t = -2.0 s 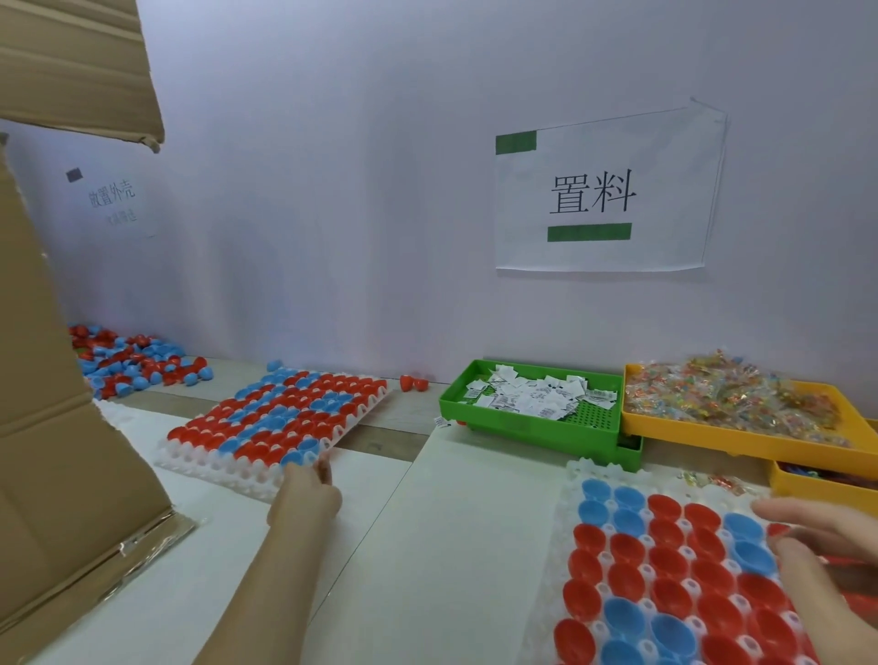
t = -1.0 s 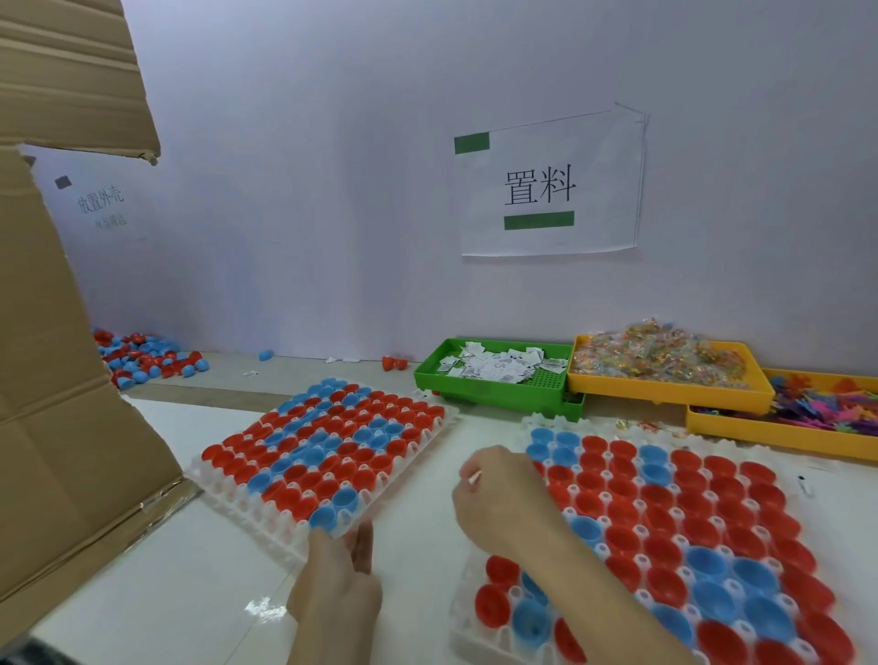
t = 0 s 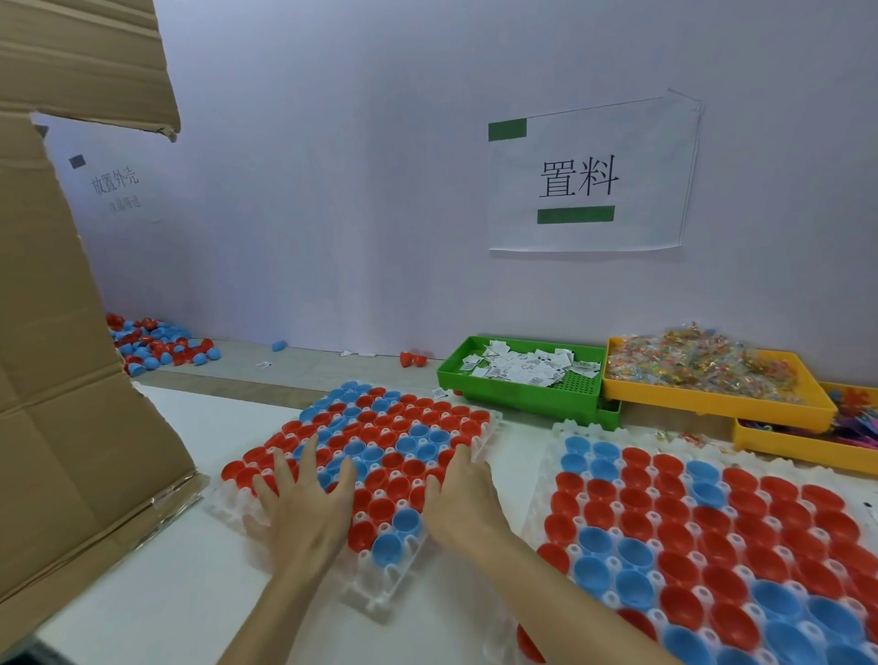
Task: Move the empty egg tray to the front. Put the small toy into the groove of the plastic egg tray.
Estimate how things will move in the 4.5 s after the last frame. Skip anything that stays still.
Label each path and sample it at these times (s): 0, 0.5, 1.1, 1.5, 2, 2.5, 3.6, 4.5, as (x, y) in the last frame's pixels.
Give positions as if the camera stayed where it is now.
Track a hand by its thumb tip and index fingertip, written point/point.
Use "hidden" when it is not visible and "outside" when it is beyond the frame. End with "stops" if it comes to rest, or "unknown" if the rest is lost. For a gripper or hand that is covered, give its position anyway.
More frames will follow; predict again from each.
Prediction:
white egg tray with red and blue shells: (364, 463) (377, 483) (384, 489) (400, 473) stops
white egg tray with red and blue shells: (711, 559) (711, 559) (711, 559) (711, 559) (737, 595) (743, 599) stops
left hand: (348, 456)/(310, 436) (383, 480)/(341, 460) (389, 490)/(350, 472) (513, 474)/(490, 450) (648, 484)/(586, 458) (616, 449)/(611, 451) (599, 445)/(615, 443) (588, 441)/(612, 445)
right hand: (434, 471)/(457, 436) (471, 493)/(488, 446) (492, 497)/(515, 441) (713, 438)/(709, 414) outside outside outside outside

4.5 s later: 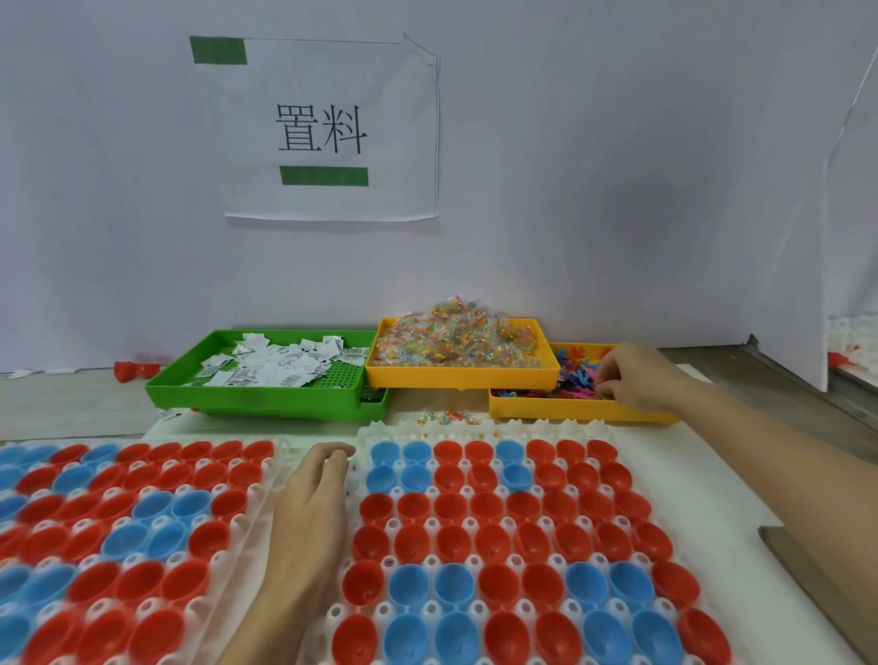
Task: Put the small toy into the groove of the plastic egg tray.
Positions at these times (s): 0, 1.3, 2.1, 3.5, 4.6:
small pink plastic toy: hidden hidden (594, 374) (614, 469) (612, 467)
right hand: (596, 387)/(597, 393) (584, 377)/(578, 380) (588, 364)/(588, 365) (606, 443)/(600, 445) (521, 355)/(536, 355)

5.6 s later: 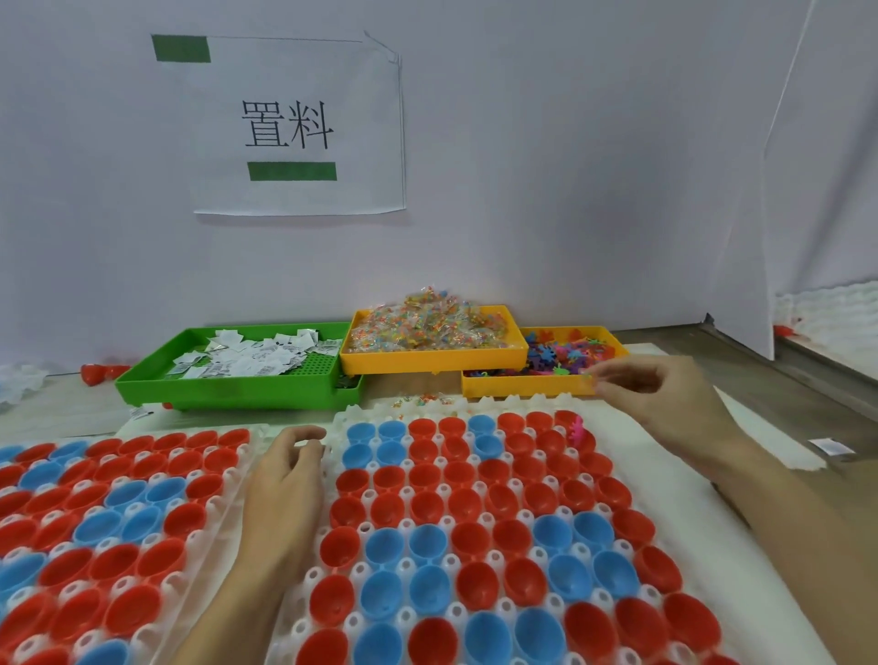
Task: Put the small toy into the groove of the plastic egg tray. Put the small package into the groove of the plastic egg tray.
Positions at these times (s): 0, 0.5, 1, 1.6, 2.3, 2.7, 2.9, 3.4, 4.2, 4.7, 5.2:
small clear packet of colorful bits: (587, 381) (581, 421) (578, 437) stops
small folded white paper slip: hidden hidden hidden hidden hidden hidden hidden hidden (285, 366) (300, 342) (309, 322)
right hand: (590, 380)/(587, 370) (589, 417)/(580, 413) (589, 427)/(569, 429) (575, 436)/(572, 440) (585, 429)/(560, 432) (582, 427)/(565, 431) (582, 428)/(559, 424) (533, 359)/(514, 356) (274, 368)/(292, 352) (308, 334)/(300, 338) (313, 306)/(307, 311)

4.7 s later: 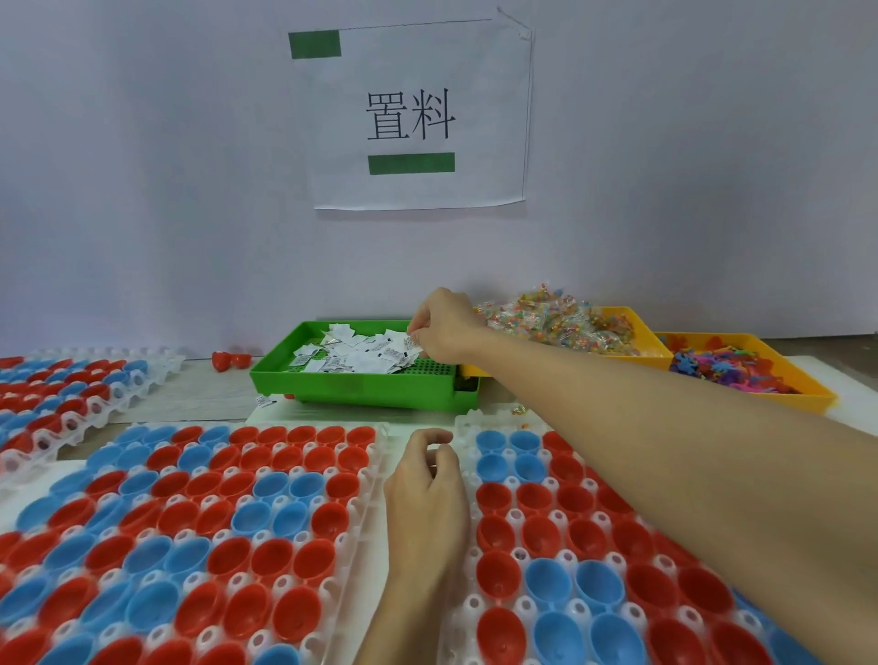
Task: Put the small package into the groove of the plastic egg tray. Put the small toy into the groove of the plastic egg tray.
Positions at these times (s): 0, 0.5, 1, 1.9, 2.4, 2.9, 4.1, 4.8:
small folded white paper slip: (413, 340) (430, 320) (795, 419) (763, 473) (764, 471) stops
small pink plastic toy: hidden hidden hidden hidden hidden hidden (739, 314) (713, 431)
left hand: (442, 447)/(465, 440) (439, 447)/(462, 438) (444, 448)/(469, 436) (442, 446)/(468, 435) (443, 446)/(467, 434) (444, 443)/(469, 432) (502, 426)/(533, 421) (630, 421)/(643, 419)
right hand: (423, 332)/(415, 336) (437, 304)/(430, 309) (797, 399)/(798, 391) (759, 464)/(750, 449) (758, 461)/(757, 459) (799, 348)/(781, 337) (714, 304)/(704, 304) (650, 427)/(641, 416)

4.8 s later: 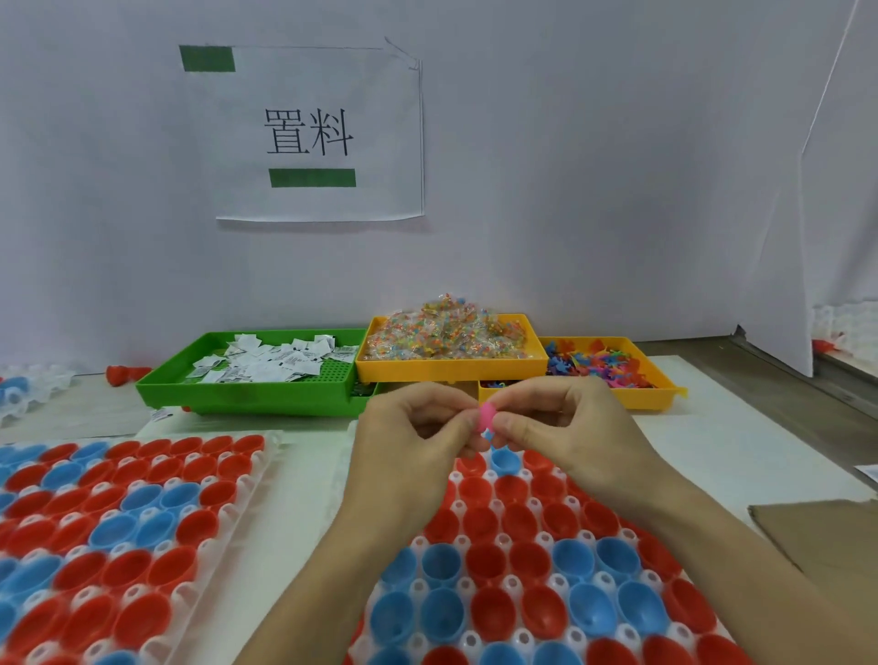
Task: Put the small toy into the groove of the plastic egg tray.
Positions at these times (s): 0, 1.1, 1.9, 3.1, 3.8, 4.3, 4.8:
small pink plastic toy: (486, 417) (565, 446) stops
small clear packet of colorful bits: hidden hidden hidden (498, 330) (477, 435) (470, 441) (462, 424)
left hand: (476, 416)/(482, 413) (420, 412)/(438, 418) (416, 411)/(435, 417) (414, 408)/(436, 416) (471, 441)/(476, 425) (462, 439)/(480, 439) (468, 434)/(464, 426)
right hand: (490, 420)/(483, 411) (561, 422)/(552, 423) (560, 418)/(550, 421) (497, 320)/(499, 313) (483, 425)/(476, 412) (475, 423)/(465, 439) (471, 423)/(466, 414)

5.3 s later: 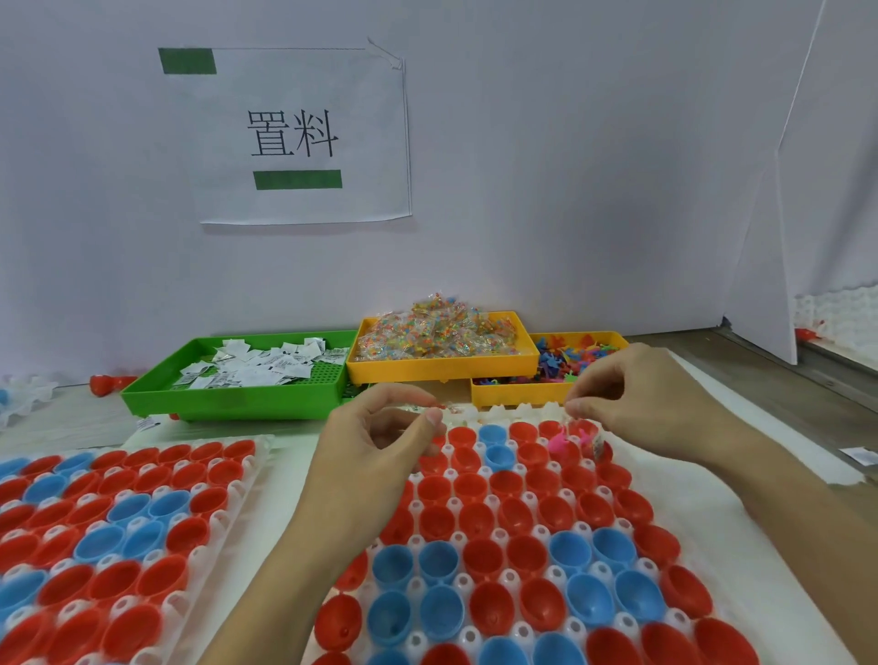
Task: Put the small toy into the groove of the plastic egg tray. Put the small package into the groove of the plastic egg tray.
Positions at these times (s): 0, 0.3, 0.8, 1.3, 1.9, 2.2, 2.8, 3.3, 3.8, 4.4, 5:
small clear packet of colorful bits: (573, 426) (565, 444) (563, 451) stops
small folded white paper slip: hidden hidden hidden hidden (306, 370) (316, 337) (580, 409) (564, 449) (561, 452) (573, 444) (573, 444)
left hand: (439, 410)/(441, 406) (433, 409)/(435, 405) (425, 406)/(430, 399) (328, 403)/(344, 401) (317, 406)/(327, 400) (323, 403)/(332, 396) (406, 419)/(424, 412) (399, 418)/(417, 409) (393, 412)/(410, 405) (385, 413)/(402, 404) (380, 410)/(397, 402)
right hand: (561, 405)/(561, 413) (548, 429)/(548, 436) (538, 437)/(554, 444) (370, 361)/(362, 364) (294, 377)/(297, 362) (305, 333)/(314, 335) (579, 402)/(583, 405) (564, 426)/(551, 443) (554, 436)/(530, 434) (620, 334)/(608, 327) (579, 362)/(582, 361)

